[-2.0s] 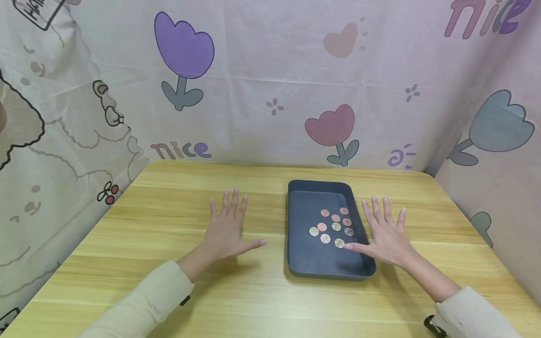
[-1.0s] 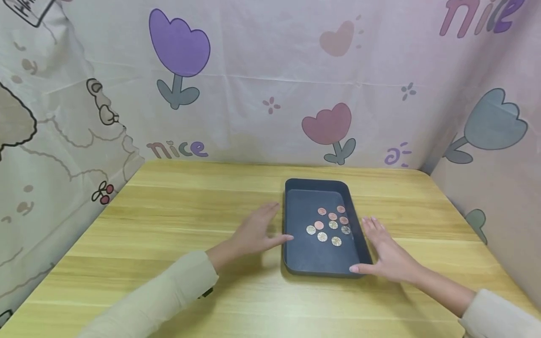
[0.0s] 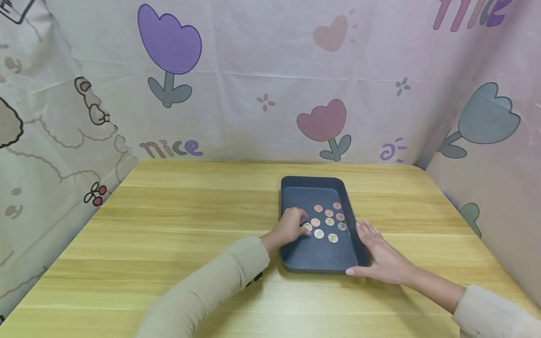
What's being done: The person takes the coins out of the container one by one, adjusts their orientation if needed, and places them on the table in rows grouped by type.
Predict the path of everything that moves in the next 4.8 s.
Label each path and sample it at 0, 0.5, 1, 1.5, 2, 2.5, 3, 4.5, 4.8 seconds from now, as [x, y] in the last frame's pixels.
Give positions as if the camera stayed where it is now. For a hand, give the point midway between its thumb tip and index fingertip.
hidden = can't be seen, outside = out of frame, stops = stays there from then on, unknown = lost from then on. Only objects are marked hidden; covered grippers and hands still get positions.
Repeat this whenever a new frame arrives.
gold coin: [308, 227] [308, 227] [311, 228] [312, 229] [310, 222] [287, 211] [260, 209] [252, 212] [252, 212]
left hand: [305, 228] [303, 231] [308, 231] [307, 231] [303, 222] [280, 212] [253, 211] [253, 202] [276, 201]

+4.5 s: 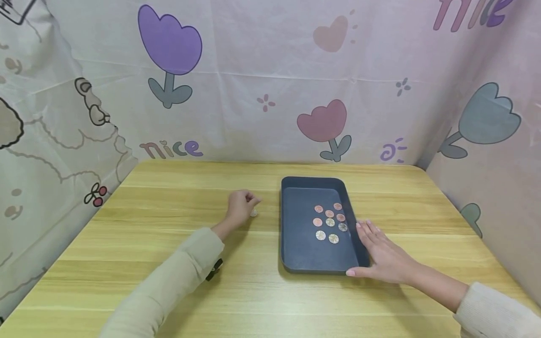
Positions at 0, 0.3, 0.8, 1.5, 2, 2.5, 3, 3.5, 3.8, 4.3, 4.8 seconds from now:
gold coin: [320, 235] [320, 235] [320, 235] [321, 235] [320, 236] [318, 232] [295, 210] [259, 205] [241, 206] [235, 212] [235, 213]
left hand: [253, 203] [276, 202] [313, 219] [318, 237] [317, 238] [310, 232] [286, 211] [250, 206] [231, 208] [223, 213] [224, 216]

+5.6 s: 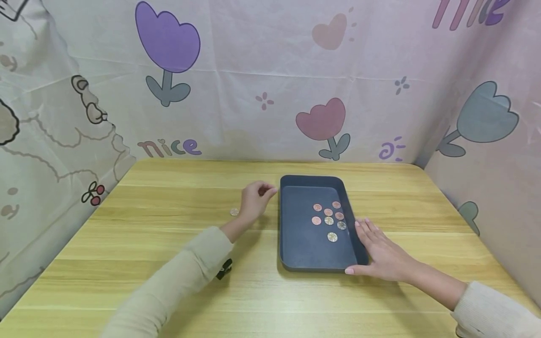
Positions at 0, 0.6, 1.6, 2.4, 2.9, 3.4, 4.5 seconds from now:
copper coin: [316, 221] [316, 221] [316, 221] [311, 212] [281, 210] [253, 218] [249, 229]
left hand: [270, 190] [310, 204] [313, 224] [303, 211] [272, 211] [243, 221] [240, 228]

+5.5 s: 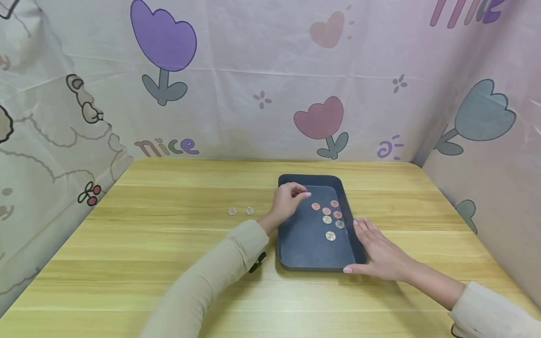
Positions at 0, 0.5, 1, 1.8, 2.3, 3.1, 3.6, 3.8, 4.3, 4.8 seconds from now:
copper coin: [315, 206] [315, 206] [316, 206] [318, 211] [318, 212] [313, 214] [298, 209] [289, 208] [255, 211] [225, 221]
left hand: [303, 194] [311, 200] [313, 205] [312, 211] [315, 213] [305, 213] [289, 209] [279, 209] [244, 213] [213, 225]

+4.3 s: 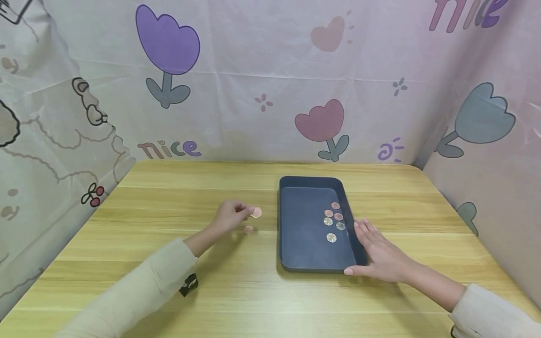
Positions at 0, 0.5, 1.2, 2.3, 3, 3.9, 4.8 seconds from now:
copper coin: [256, 212] [227, 222] [231, 229] hidden [233, 230] stops
left hand: [246, 214] [215, 226] [217, 232] [264, 210] [308, 217] [329, 239] [326, 241]

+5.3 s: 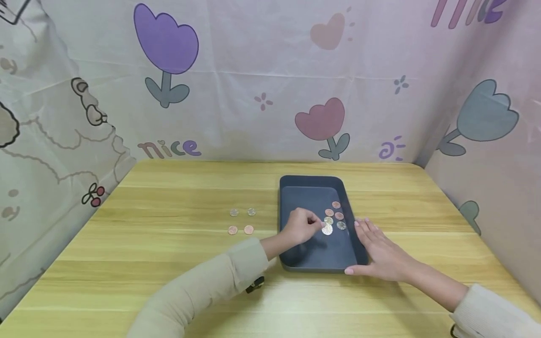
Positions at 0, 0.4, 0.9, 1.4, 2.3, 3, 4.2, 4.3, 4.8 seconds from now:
gold coin: [327, 229] [304, 219] [268, 217] [234, 212] [219, 213] hidden [219, 213] stops
left hand: [319, 229] [295, 220] [260, 217] [222, 213] [205, 216] [228, 202] [307, 211] [309, 211] [321, 214]

